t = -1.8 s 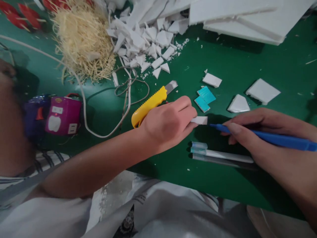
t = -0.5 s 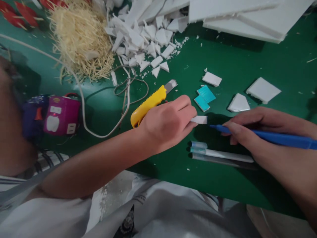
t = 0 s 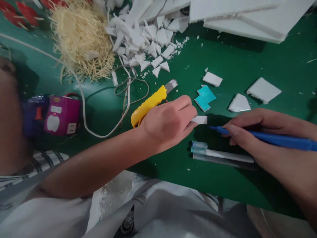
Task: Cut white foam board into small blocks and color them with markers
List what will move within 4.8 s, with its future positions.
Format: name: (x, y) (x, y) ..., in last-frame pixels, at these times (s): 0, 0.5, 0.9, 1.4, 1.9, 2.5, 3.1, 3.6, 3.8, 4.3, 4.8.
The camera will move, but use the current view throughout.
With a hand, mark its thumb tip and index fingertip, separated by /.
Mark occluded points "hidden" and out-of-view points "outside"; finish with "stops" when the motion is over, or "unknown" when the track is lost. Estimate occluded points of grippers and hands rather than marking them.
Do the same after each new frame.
blue marker: (266, 138) (261, 131) (266, 137) (266, 139) (264, 140) (261, 136) (263, 137) (265, 134) (263, 133) (261, 132) (259, 130)
right hand: (223, 122)/(226, 129) (221, 119)/(224, 125) (222, 121)/(226, 130) (222, 121)/(225, 129) (223, 125)/(225, 131) (221, 121)/(222, 129) (222, 120)/(225, 129) (222, 117)/(224, 125) (223, 118)/(226, 126) (221, 116)/(226, 124) (222, 116)/(226, 122)

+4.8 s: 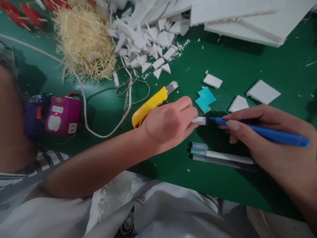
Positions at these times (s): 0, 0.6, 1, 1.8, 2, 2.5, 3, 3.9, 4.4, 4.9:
blue marker: (259, 131) (257, 132) (259, 135) (257, 136) (253, 130) (254, 134) (254, 132) (257, 138) (253, 130) (254, 136)
right hand: (222, 117)/(226, 123) (221, 121)/(223, 126) (221, 120)/(225, 128) (218, 123)/(220, 128) (219, 123)/(221, 125) (219, 123)/(220, 127) (217, 123)/(221, 123) (218, 125)/(219, 129) (218, 123)/(220, 123) (217, 123)/(217, 129)

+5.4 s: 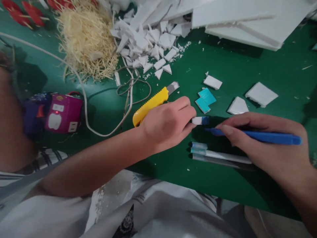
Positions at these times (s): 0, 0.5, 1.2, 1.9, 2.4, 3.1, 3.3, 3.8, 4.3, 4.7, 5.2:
blue marker: (253, 136) (251, 136) (249, 129) (246, 129) (245, 128) (255, 131) (259, 129) (264, 128) (262, 128) (261, 129) (245, 130)
left hand: (192, 120)/(188, 121) (192, 121)/(188, 121) (192, 121)/(188, 120) (192, 121)/(188, 121) (192, 121)/(188, 121) (184, 117)/(193, 115) (190, 120)/(190, 116) (184, 114)/(196, 111) (200, 131)/(187, 117) (185, 122)/(187, 117) (186, 120)/(186, 120)
right hand: (217, 124)/(218, 128) (215, 125)/(215, 129) (220, 121)/(220, 121) (221, 121)/(219, 123) (219, 123)/(218, 124) (225, 120)/(221, 122) (229, 117)/(225, 119) (234, 117)/(230, 118) (232, 116)/(228, 117) (230, 116)/(226, 118) (219, 123)/(217, 122)

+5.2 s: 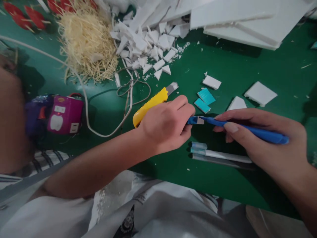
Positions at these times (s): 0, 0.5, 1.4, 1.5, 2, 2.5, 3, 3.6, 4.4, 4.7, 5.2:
blue marker: (244, 129) (241, 129) (246, 135) (244, 133) (247, 135) (245, 130) (246, 128) (249, 130) stops
right hand: (218, 122)/(216, 122) (216, 126)/(214, 126) (216, 125)/(215, 128) (216, 124)/(215, 126) (217, 124)/(216, 128) (219, 124)/(216, 126) (220, 121)/(217, 124) (220, 121)/(219, 125) (220, 120)/(220, 125) (222, 120)/(220, 124) (224, 116)/(222, 121)

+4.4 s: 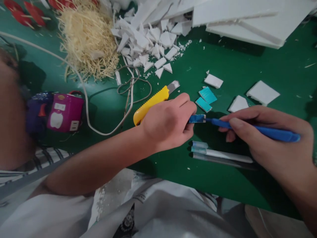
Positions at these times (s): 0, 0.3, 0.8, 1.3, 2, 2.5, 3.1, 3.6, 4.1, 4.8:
right hand: (222, 120)/(222, 124) (224, 119)/(222, 123) (225, 115)/(224, 120) (223, 116)/(223, 124) (226, 117)/(225, 123) (228, 114)/(224, 122) stops

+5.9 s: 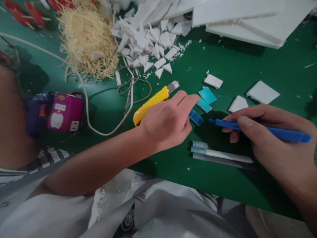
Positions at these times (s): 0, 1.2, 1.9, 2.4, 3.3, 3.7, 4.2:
blue marker: (260, 130) (249, 126) (247, 132) (241, 122) (243, 127) (243, 126) (243, 123)
left hand: (183, 115)/(193, 107) (188, 120)/(192, 110) stops
right hand: (228, 117)/(226, 124) (223, 118)/(219, 118) (219, 120)/(216, 125) (217, 118)/(215, 116) (218, 118)/(215, 120) (217, 118)/(215, 123) (218, 115)/(215, 116)

